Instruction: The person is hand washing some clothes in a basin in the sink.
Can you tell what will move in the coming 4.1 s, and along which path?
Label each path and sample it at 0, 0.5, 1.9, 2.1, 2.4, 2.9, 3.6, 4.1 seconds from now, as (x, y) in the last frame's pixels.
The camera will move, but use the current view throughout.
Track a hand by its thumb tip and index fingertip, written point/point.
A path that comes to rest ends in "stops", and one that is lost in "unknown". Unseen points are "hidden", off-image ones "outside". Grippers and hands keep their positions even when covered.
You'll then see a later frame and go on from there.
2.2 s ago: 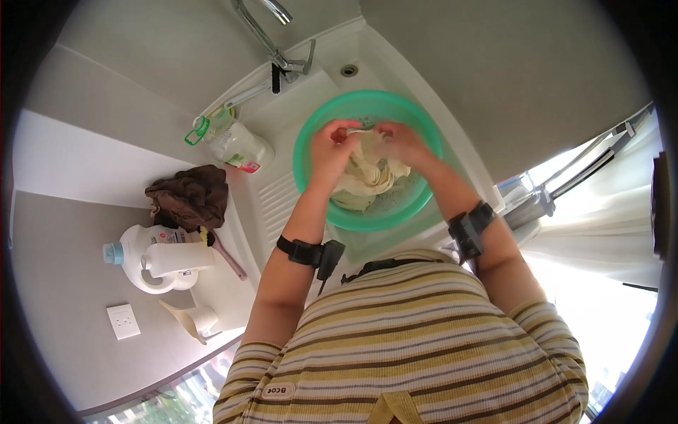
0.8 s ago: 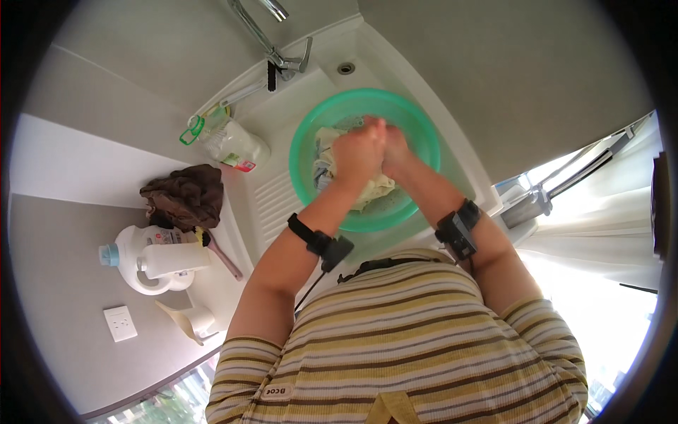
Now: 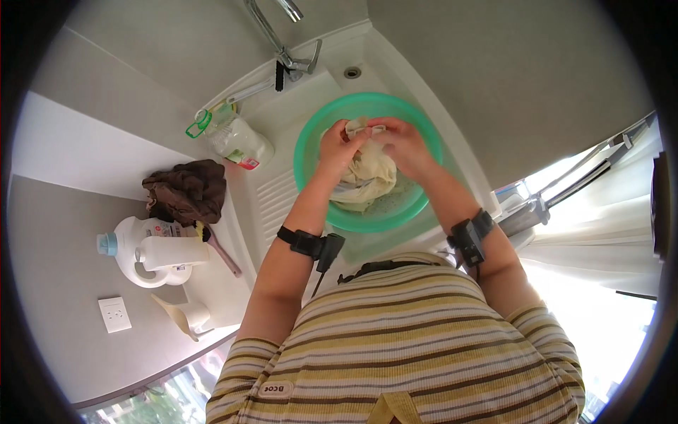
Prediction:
cream garment with light blue patch: (364, 170) (366, 172) (363, 163) (366, 148) (356, 156) (365, 173) (361, 174) (351, 157)
left hand: (367, 132)/(360, 132) (360, 149)/(362, 133) (363, 106)/(362, 107) (383, 141)/(384, 126) (323, 128)/(309, 110) (349, 169)/(360, 138) (355, 139)/(370, 121) (399, 170)/(402, 154)
right hand: (377, 141)/(371, 127) (382, 151)/(372, 131) (367, 123)/(367, 119) (363, 96)/(365, 86) (387, 114)/(397, 100) (378, 165)/(372, 134) (368, 151)/(360, 123) (386, 116)/(373, 116)

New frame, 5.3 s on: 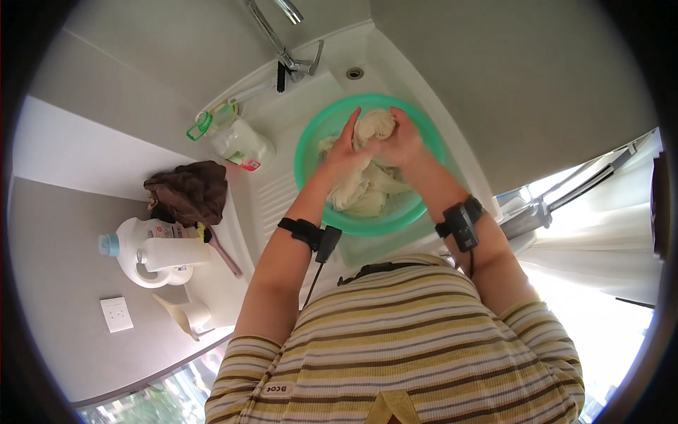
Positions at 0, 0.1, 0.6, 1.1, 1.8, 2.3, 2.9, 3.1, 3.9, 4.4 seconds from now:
cream garment with light blue patch: (367, 170) (368, 168) (359, 184) (345, 168) (367, 184) (366, 169) (359, 188) (344, 182) (354, 165) (335, 146)
left hand: (366, 134)/(363, 118) (365, 142)/(363, 127) (359, 126)/(354, 131) (397, 136)/(390, 142) (354, 168)/(359, 149) (357, 115)/(355, 94) (365, 129)/(361, 130) (365, 138)/(361, 140) (347, 186)/(342, 172) (293, 76)/(310, 86)
right hand: (389, 108)/(378, 109) (392, 108)/(390, 108) (369, 119)/(358, 126) (386, 123)/(375, 127) (372, 168)/(370, 141) (373, 139)/(370, 120) (363, 127)/(356, 129) (364, 131)/(354, 136) (378, 138)/(380, 138) (365, 147)/(364, 123)

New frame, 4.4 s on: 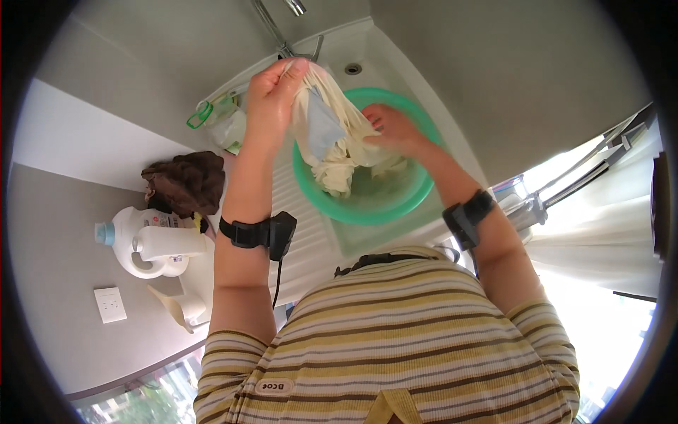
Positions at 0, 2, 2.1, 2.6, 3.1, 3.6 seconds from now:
cream garment with light blue patch: (337, 132) (340, 165) (338, 166) (366, 158) (365, 162) (363, 157)
left hand: (301, 59)/(316, 71) (391, 127)/(385, 136) (379, 122)/(375, 132) (336, 118)/(330, 111) (370, 182)/(370, 146) (362, 167)/(362, 154)
right hand: (365, 137)/(365, 114) (384, 113)/(375, 120) (378, 114)/(370, 123) (386, 119)/(394, 107) (383, 174)/(383, 141) (385, 174)/(386, 155)

